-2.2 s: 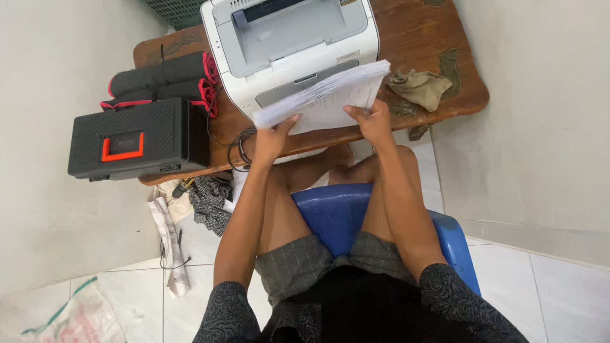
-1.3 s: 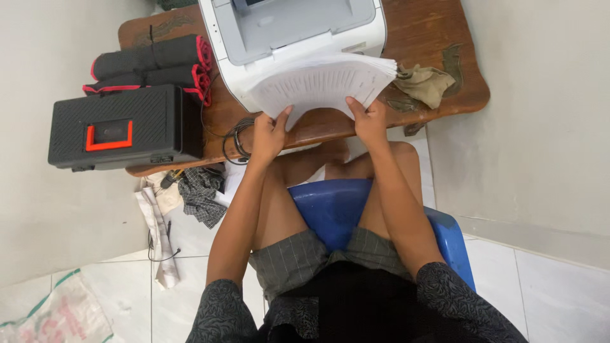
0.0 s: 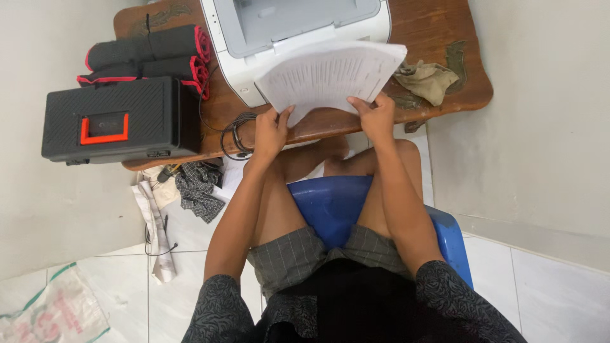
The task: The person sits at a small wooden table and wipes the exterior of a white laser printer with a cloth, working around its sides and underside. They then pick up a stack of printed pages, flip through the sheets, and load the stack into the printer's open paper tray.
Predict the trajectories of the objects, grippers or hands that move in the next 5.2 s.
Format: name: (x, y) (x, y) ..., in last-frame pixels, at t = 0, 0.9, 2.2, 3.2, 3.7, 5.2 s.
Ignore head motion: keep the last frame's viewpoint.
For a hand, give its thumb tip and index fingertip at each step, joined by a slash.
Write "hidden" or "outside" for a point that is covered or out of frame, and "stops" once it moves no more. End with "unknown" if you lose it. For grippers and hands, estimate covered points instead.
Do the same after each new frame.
stack of printed pages: (327, 78) (328, 72) (325, 67) (327, 70) (330, 73) (338, 64)
left hand: (291, 109)/(291, 106) (296, 110)/(295, 108) (284, 100)/(284, 100) (282, 100)/(286, 95) (292, 104)/(294, 99) (296, 105)/(291, 95)
right hand: (352, 98)/(356, 92) (350, 100)/(353, 96) (350, 97)/(354, 93) (358, 93)/(364, 84) (363, 93)/(362, 87) (350, 97)/(352, 95)

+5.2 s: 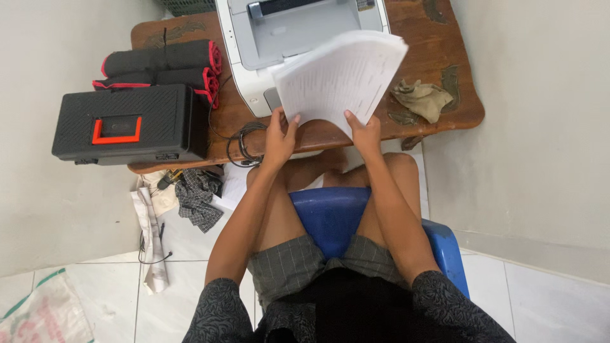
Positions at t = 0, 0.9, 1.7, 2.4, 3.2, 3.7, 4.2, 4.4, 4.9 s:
stack of printed pages: (336, 82) (288, 70) (311, 81) (472, 51) (465, 51) (482, 31) outside outside outside
grey printer top cover: (303, 27) (303, 27) (303, 27) (303, 27) (303, 27) (316, 48) (318, 12) (307, 1) outside
left hand: (297, 117)/(292, 108) (301, 111)/(294, 99) (290, 105)/(292, 101) (328, 101)/(305, 42) (299, 88)/(304, 51) (296, 63)/(295, 45) (295, 48)/(303, 28) (301, 49)/(307, 32) (285, 40)/(292, 23)
right hand: (347, 112)/(349, 111) (303, 127)/(316, 90) (325, 124)/(343, 94) (470, 88)/(480, 62) (475, 79)/(471, 60) (494, 60)/(488, 40) outside outside outside

